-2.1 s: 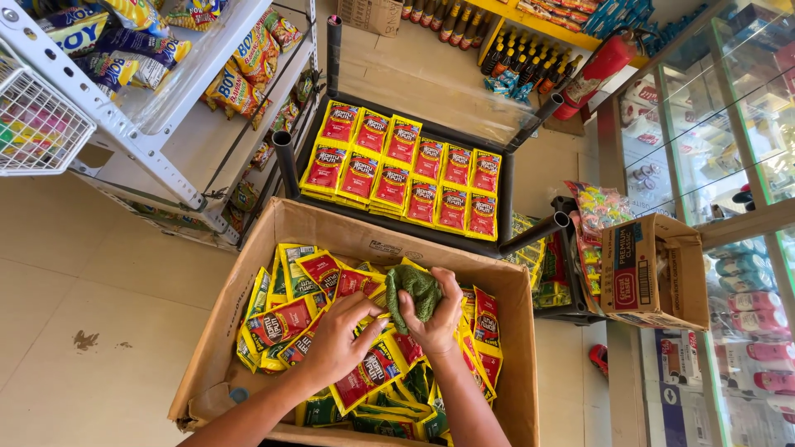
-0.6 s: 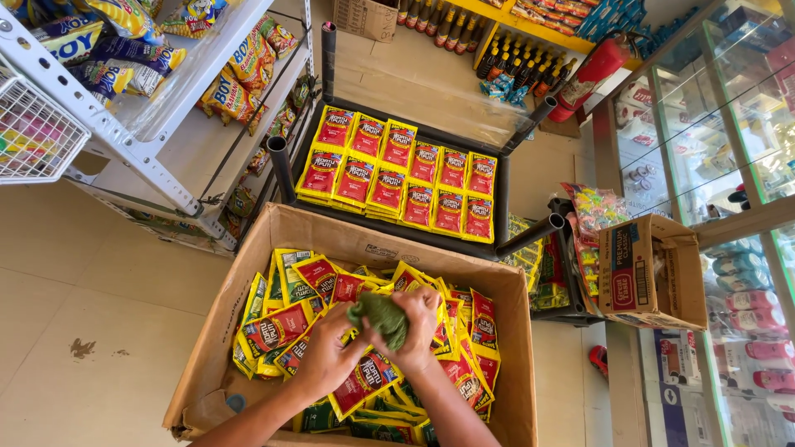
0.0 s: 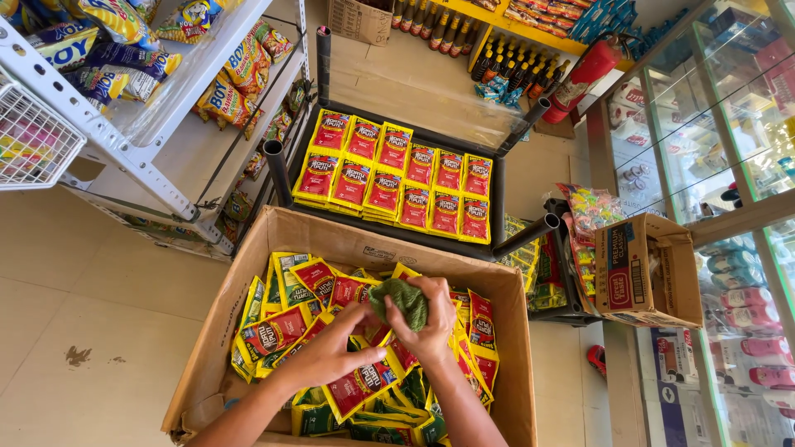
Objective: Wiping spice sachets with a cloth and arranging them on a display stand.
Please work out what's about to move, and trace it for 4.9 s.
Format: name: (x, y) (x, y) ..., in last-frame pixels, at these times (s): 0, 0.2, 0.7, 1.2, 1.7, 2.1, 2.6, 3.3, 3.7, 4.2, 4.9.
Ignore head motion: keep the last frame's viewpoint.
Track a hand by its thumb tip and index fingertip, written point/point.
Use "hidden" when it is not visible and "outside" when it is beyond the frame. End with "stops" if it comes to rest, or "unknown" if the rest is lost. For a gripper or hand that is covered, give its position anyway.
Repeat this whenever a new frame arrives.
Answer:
green cloth: (401, 302) (375, 322) (410, 296) (363, 293) (347, 315) (347, 309) (356, 309) (366, 295) (357, 305) (380, 291) (405, 302)
strip of red and yellow spice sachets: (371, 328) (361, 344) (362, 331) (335, 308) (350, 300) (343, 297) (344, 307) (342, 320) (339, 329) (346, 310) (335, 307)
left hand: (383, 354)/(385, 327) (375, 367)/(383, 352) (360, 308)/(376, 286) (315, 278)/(337, 251) (322, 284)/(337, 259) (324, 287)/(336, 259) (333, 293)/(348, 265) (332, 293)/(344, 261) (332, 293)/(349, 264) (316, 284)/(340, 256) (294, 266)/(336, 246)
right hand: (390, 297)/(412, 277) (361, 318)/(379, 298) (401, 290)/(425, 271) (358, 292)/(366, 266) (337, 322)/(347, 295) (333, 323)/(352, 288) (343, 318)/(356, 289) (357, 297)/(364, 275) (344, 311)/(356, 284) (379, 281)/(375, 268) (388, 305)/(391, 269)

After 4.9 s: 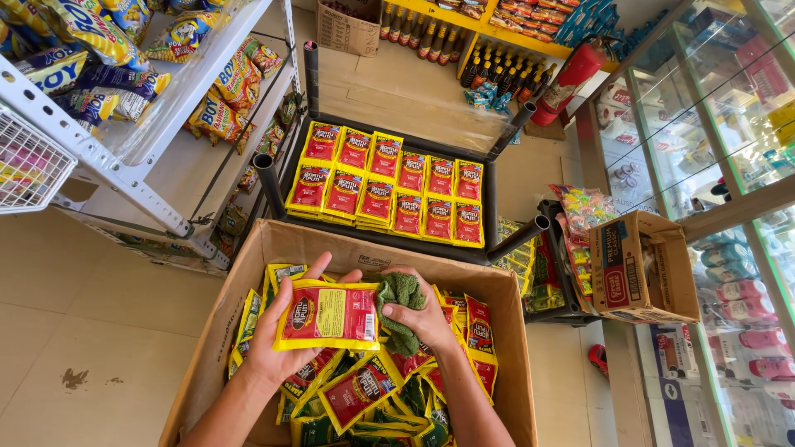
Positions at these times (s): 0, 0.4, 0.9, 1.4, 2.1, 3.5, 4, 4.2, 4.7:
green cloth: (400, 308) (409, 314) (425, 315) (425, 292) (421, 300) (389, 285) (389, 288) (392, 290) (362, 310)
strip of red and yellow spice sachets: (329, 315) (326, 322) (355, 326) (393, 297) (377, 297) (380, 321) (376, 325) (371, 328) (377, 348)
left hand: (287, 277)/(328, 255) (289, 278)/(331, 257) (328, 289)/(352, 273) (391, 340)/(381, 290) (367, 316)/(374, 299) (374, 321)/(382, 314) (373, 327)/(381, 321) (377, 335)/(382, 327) (396, 373)/(398, 353)
right hand: (383, 312)/(385, 276) (397, 326)/(386, 291) (411, 309)/(412, 285) (422, 275)/(427, 263) (406, 287)/(422, 266) (371, 279)/(388, 265) (372, 283)/(386, 268) (374, 283)/(385, 278) (334, 316)/(369, 297)

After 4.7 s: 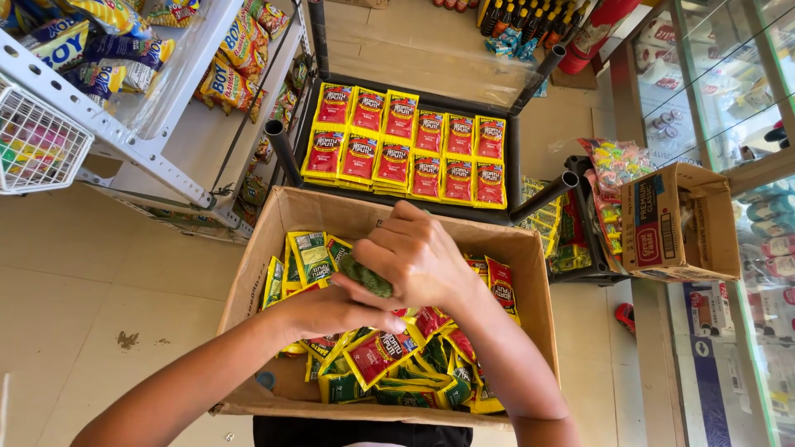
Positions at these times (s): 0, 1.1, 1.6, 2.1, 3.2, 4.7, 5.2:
green cloth: (365, 274) (383, 282) (385, 285) (389, 275) (382, 258) (451, 309) (445, 308)
strip of red and yellow spice sachets: (385, 313) (354, 296) (358, 299) (360, 297) (353, 285) (377, 293) (401, 282)
left hand: (403, 337)/(408, 318) (330, 278)/(358, 246) (333, 284)/(360, 250) (333, 281)/(356, 245) (330, 273)/(356, 236) (346, 261)/(370, 261) (409, 323)/(400, 275)
right hand: (336, 281)/(373, 262) (376, 276)/(382, 251) (378, 274)/(379, 260) (389, 264)/(387, 249) (376, 257)/(385, 235) (440, 293)/(425, 276) (443, 290)/(431, 263)

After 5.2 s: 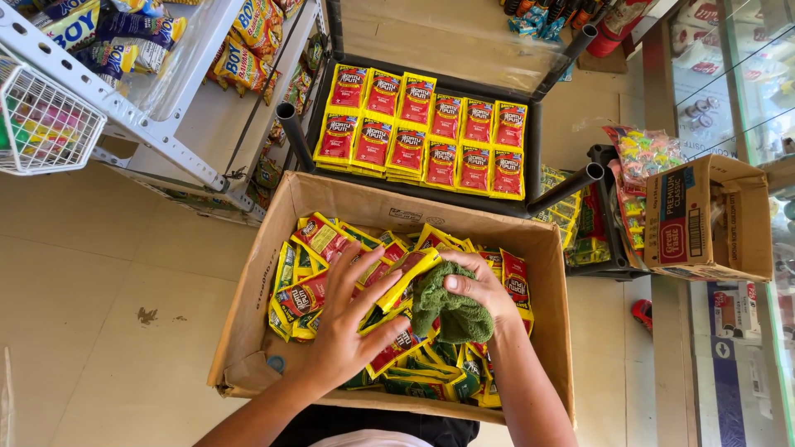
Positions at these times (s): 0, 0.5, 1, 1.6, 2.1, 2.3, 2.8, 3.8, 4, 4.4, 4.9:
green cloth: (450, 304) (462, 261) (425, 285) (430, 287) (471, 237) (419, 244) (423, 244) (415, 233) (396, 240) (424, 250) (466, 282)
strip of red and yellow spice sachets: (404, 278) (394, 269) (392, 293) (395, 296) (403, 300) (407, 286) (392, 255) (389, 252) (387, 245) (389, 243) (377, 232)
left hand: (410, 322)/(401, 273) (384, 289)/(388, 274) (394, 296)/(399, 290) (392, 301)/(397, 295) (405, 318)/(416, 284) (416, 258)/(441, 263) (378, 219)/(411, 213) (368, 229)/(392, 206) (373, 231)/(402, 210) (353, 218)/(388, 200) (328, 194)/(379, 188)
right hand: (448, 286)/(437, 257) (460, 254)/(465, 214) (431, 302)/(410, 270) (445, 300)/(421, 270) (410, 265)/(407, 274) (407, 242)/(412, 216) (421, 242)/(430, 220) (430, 231)/(423, 214) (399, 248)/(396, 224) (442, 230)/(436, 219) (471, 253)/(444, 215)

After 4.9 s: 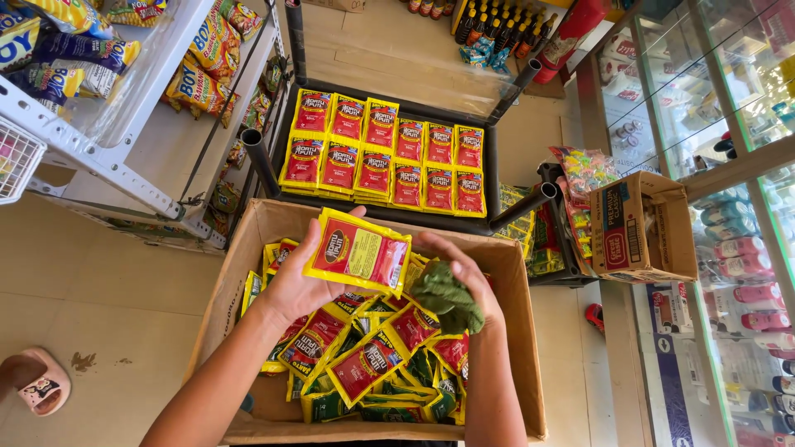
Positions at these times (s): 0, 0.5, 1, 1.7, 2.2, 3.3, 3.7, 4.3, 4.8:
green cloth: (447, 297) (421, 314) (415, 292) (411, 286) (383, 274) (391, 280) (416, 274) (401, 284) (389, 289)
strip of red and yellow spice sachets: (359, 252) (352, 269) (391, 253) (381, 252) (365, 279) (372, 287) (383, 277) (377, 284) (371, 304)
left hand: (310, 216)/(358, 208) (326, 222)/(358, 223) (374, 268)/(387, 238) (360, 261)/(364, 253) (366, 276)/(366, 280) (374, 282)/(373, 286) (376, 279)/(375, 281) (378, 299)/(379, 291) (376, 302)/(381, 273)
right hand: (452, 269)/(422, 232) (404, 295)/(399, 297) (413, 263)/(410, 253) (405, 262)/(400, 244) (375, 289)/(369, 252) (395, 287)/(381, 263) (412, 277)/(404, 254) (394, 282)/(391, 279) (382, 293)/(382, 288)

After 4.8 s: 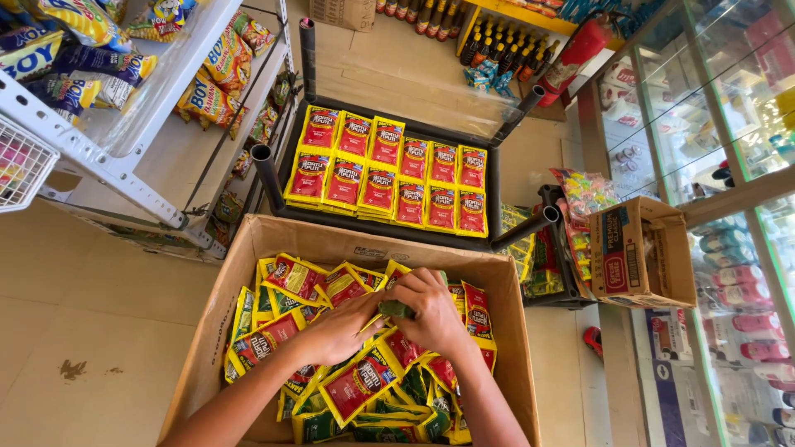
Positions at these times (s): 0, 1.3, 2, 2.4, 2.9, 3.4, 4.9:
green cloth: (397, 305) (388, 280) (384, 285) (434, 289) (444, 346) (444, 346) hidden
strip of red and yellow spice sachets: (376, 320) (360, 285) (359, 288) (368, 282) (362, 296) (394, 329) (425, 346)
left hand: (382, 318)/(388, 290) (344, 260)/(363, 237) (356, 271)/(392, 263) (327, 251)/(372, 238) (302, 236)/(370, 243) (358, 279)/(397, 278) (358, 350)/(370, 374)
right hand: (388, 310)/(389, 304) (394, 272)/(394, 255) (367, 286)/(366, 267) (422, 277)/(429, 265) (406, 323)/(392, 294) (405, 290)/(401, 289) (498, 296)/(506, 309)

